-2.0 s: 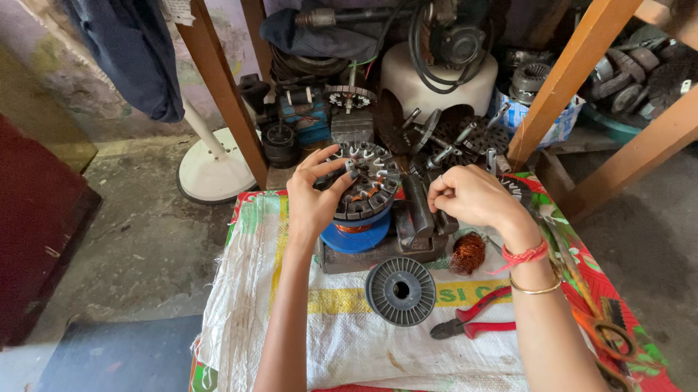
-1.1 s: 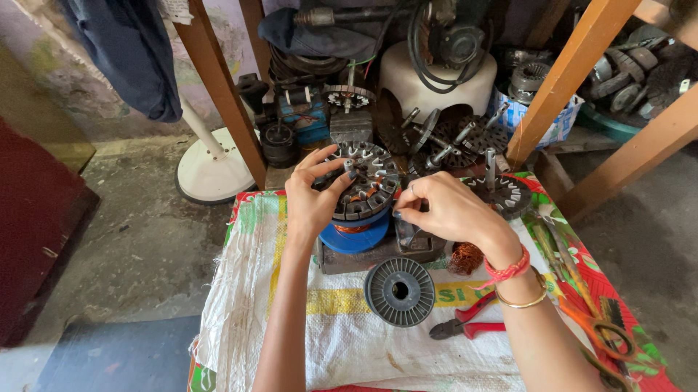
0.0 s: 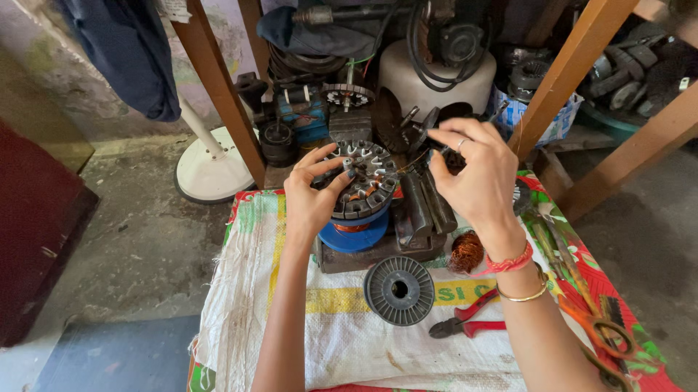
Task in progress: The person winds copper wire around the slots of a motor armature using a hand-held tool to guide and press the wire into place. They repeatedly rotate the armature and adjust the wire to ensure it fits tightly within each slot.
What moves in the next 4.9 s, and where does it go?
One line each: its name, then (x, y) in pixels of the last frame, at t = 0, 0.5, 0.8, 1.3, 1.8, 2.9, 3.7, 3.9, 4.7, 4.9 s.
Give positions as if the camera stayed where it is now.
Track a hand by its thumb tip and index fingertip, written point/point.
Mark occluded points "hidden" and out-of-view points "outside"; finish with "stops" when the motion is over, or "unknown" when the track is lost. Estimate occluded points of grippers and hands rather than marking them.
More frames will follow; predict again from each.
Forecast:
thin copper wire strand: (417, 159) (390, 182) (395, 194) (397, 198) (414, 167) (430, 159) (390, 173) (395, 179) (412, 177) (418, 165)
right hand: (435, 151)/(431, 133) (399, 189)/(393, 182) (404, 196)/(399, 188) (408, 205)/(403, 200) (431, 167)/(425, 164) (453, 152)/(447, 147) (400, 174)/(394, 169) (404, 180)/(399, 175) (429, 184)/(418, 177) (436, 164)/(427, 160)

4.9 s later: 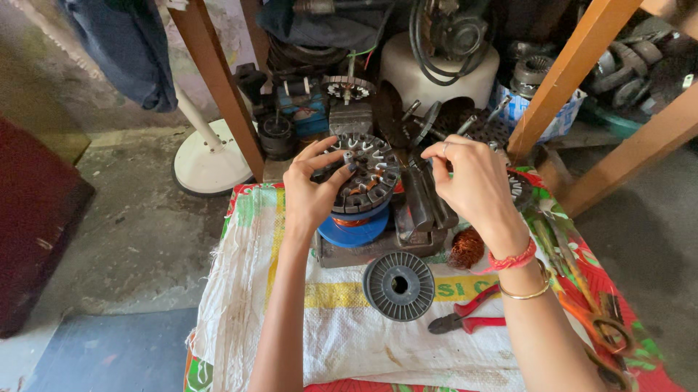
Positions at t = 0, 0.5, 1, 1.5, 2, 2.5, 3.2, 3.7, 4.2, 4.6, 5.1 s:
red-handled pliers: (467, 317) (467, 317) (467, 317) (467, 317) (467, 317) (473, 317) (481, 232) (451, 156) (417, 122) (434, 139) (394, 159)
thin copper wire strand: (418, 160) (419, 154) (432, 159) (413, 159) (431, 234) hidden hidden hidden hidden hidden hidden
left hand: (348, 170)/(345, 151) (348, 170)/(345, 150) (349, 167)/(346, 149) (346, 168)/(344, 149) (349, 166)/(346, 150) (352, 167)/(349, 151) (353, 169)/(350, 152) (431, 212)/(411, 131) (410, 183)/(396, 123) (447, 228)/(429, 127) (364, 186)/(326, 138)
right hand: (437, 159)/(427, 155) (439, 144)/(431, 144) (446, 160)/(442, 157) (428, 172)/(417, 154) (440, 240)/(432, 227) (490, 323)/(481, 298) (486, 253)/(466, 230) (459, 120)/(454, 136) (403, 167)/(389, 154) (431, 171)/(420, 147) (433, 191)/(411, 143)

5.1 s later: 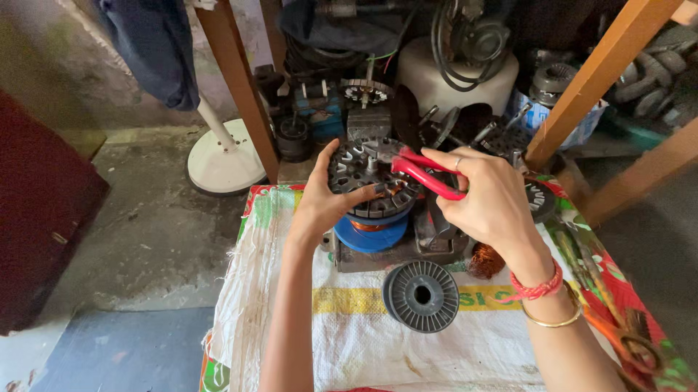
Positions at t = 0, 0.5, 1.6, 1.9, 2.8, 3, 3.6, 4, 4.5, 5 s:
red-handled pliers: (409, 164) (421, 134) (405, 162) (407, 161) (432, 168) (430, 148) (436, 142) (490, 214) (479, 277) (479, 277)
left hand: (376, 190)/(339, 141) (375, 191)/(339, 140) (375, 194)/(350, 143) (375, 194)/(350, 143) (372, 193)/(350, 142) (372, 193)/(349, 141) (345, 161)/(347, 142) (346, 161)/(347, 142) (341, 162)/(344, 146) (345, 167)/(344, 148)
right hand: (446, 198)/(425, 148) (453, 169)/(443, 119) (450, 184)/(435, 142) (444, 181)/(436, 145) (476, 185)/(462, 148) (469, 178)/(463, 137) (474, 171)/(467, 131) (525, 231)/(495, 192) (537, 240)/(513, 228) (418, 187)/(407, 171)

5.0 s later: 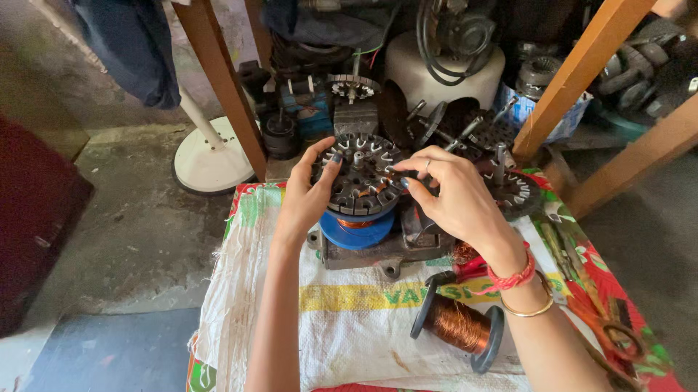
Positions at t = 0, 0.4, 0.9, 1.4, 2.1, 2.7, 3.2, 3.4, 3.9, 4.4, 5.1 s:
grey spool of copper wire: (457, 323) (457, 323) (457, 323) (447, 312) (397, 302) (391, 301) stops
thin copper wire strand: (395, 172) (399, 183) (407, 191) (407, 188) (407, 185) (408, 172) (417, 171) (423, 165) (421, 166) (390, 181) (398, 198)
left hand: (335, 164)/(334, 144) (340, 165)/(330, 139) (367, 198)/(353, 209) (413, 281)/(419, 273) (373, 265)/(395, 252) (330, 167)/(325, 140) (332, 174)/(328, 139) stops
right hand: (409, 183)/(398, 166) (405, 185)/(402, 178) (419, 196)/(415, 188) (417, 195)/(411, 184) (415, 190)/(410, 185) (420, 179)/(412, 175) (439, 162)/(423, 167) (447, 154)/(434, 161) (435, 164)/(415, 139) (401, 187)/(390, 175) (407, 204)/(409, 197)

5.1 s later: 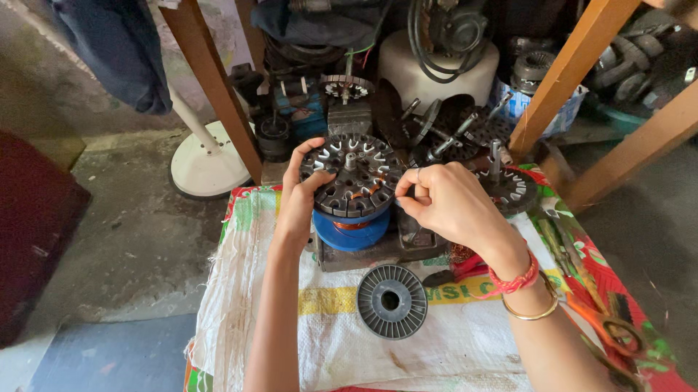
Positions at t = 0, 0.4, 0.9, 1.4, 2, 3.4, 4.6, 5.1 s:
thin copper wire strand: (396, 197) (398, 199) (417, 160) (400, 167) (397, 191) (411, 166) (412, 185) (430, 153)
right hand: (405, 203)/(406, 196) (408, 203)/(407, 196) (432, 162)/(427, 158) (413, 181)/(401, 155) (410, 195)/(405, 188) (424, 164)/(396, 142) (430, 189)/(420, 179) (453, 149)/(442, 140)

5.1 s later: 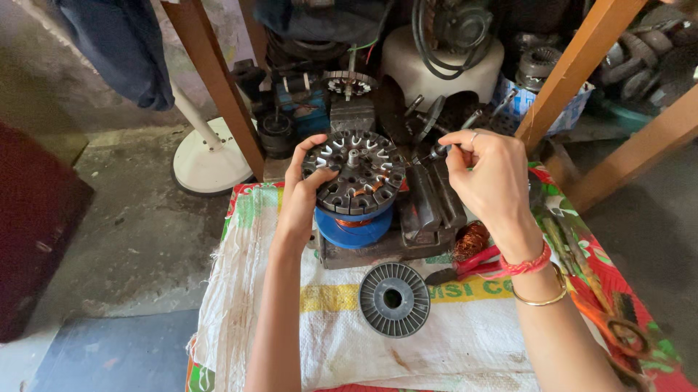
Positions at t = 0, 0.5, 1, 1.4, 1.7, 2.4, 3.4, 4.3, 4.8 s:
thin copper wire strand: (433, 150) (390, 168) (399, 189) (412, 195) (418, 162) (405, 165) (404, 187) (415, 170) (412, 177)
right hand: (456, 147)/(444, 138) (408, 176)/(389, 159) (412, 193)/(405, 181) (424, 194)/(421, 187) (436, 162)/(430, 153) (416, 169)/(400, 141) (417, 193)/(411, 184) (428, 174)/(422, 168) (432, 178)/(416, 176)

